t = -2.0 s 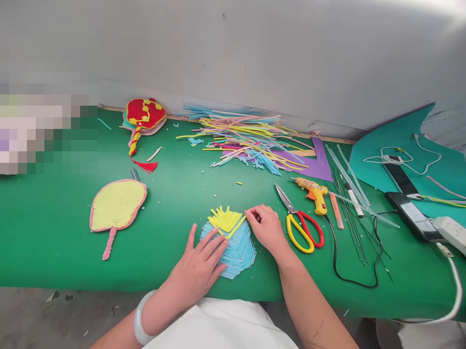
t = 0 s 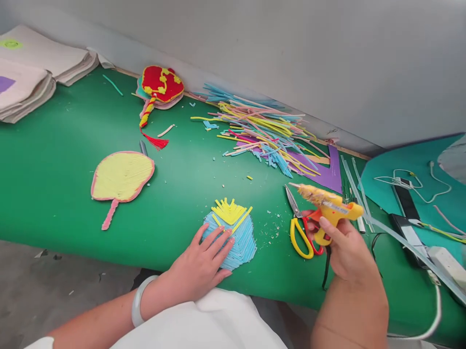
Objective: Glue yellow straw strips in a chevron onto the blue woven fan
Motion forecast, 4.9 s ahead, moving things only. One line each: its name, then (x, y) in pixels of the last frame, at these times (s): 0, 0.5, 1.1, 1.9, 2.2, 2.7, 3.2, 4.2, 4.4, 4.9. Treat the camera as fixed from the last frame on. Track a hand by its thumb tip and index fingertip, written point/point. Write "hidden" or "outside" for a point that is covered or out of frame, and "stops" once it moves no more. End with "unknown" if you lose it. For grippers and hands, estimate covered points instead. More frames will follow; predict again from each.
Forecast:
yellow hot glue gun: (329, 206) (245, 234) (233, 232) (234, 234) (236, 236) (233, 233) (235, 235) (244, 244) (246, 245) (249, 248)
right hand: (314, 217)/(312, 211) (241, 243)/(238, 238) (235, 241)/(231, 236) (237, 244)/(233, 238) (239, 245)/(235, 240) (236, 243)/(232, 240) (238, 244)/(234, 241) (245, 251)/(242, 250) (246, 253)/(244, 253) (249, 256)/(248, 256)

